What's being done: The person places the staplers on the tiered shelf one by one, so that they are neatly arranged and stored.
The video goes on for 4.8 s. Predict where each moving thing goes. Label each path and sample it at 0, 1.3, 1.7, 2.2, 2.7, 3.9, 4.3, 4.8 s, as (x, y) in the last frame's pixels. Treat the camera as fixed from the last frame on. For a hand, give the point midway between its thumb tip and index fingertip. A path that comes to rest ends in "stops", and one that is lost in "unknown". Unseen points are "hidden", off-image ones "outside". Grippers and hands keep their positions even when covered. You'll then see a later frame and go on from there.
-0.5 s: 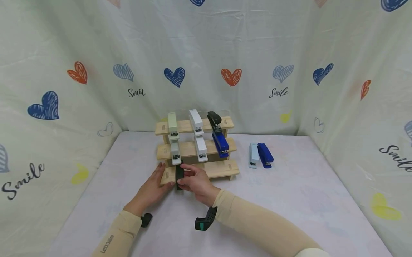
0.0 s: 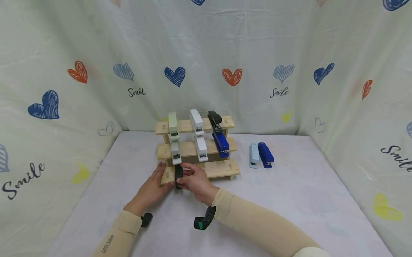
right hand: (175, 174) (234, 173) (269, 164) (278, 159) (273, 154) (268, 154) stops

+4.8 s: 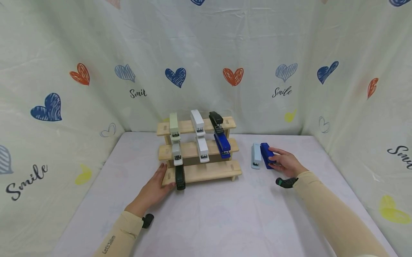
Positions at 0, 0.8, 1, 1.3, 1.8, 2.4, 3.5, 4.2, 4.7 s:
dark blue stapler: (268, 155) (275, 155) (274, 157) (269, 160) (261, 166) (247, 173) (215, 176) (207, 175) (205, 175)
right hand: (270, 154) (278, 155) (277, 156) (273, 159) (264, 165) (250, 172) (213, 175) (204, 174) (202, 172)

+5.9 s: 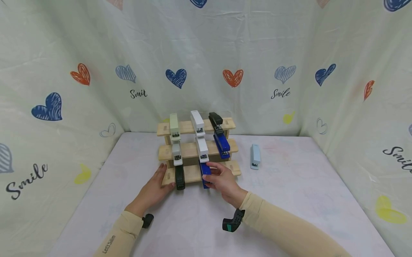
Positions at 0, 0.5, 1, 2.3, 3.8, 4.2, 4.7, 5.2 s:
right hand: (203, 172) (203, 171) (222, 172) (259, 155) (256, 155) (256, 155) (259, 155) (260, 158)

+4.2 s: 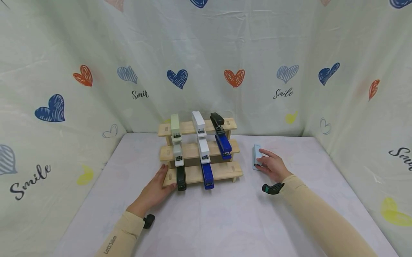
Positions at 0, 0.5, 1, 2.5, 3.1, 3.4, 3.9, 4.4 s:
light blue stapler: (257, 157) (259, 157) (259, 160) (234, 174) (229, 173) (228, 172) (228, 172) hidden
right hand: (258, 155) (261, 156) (262, 159) (237, 174) (229, 171) stops

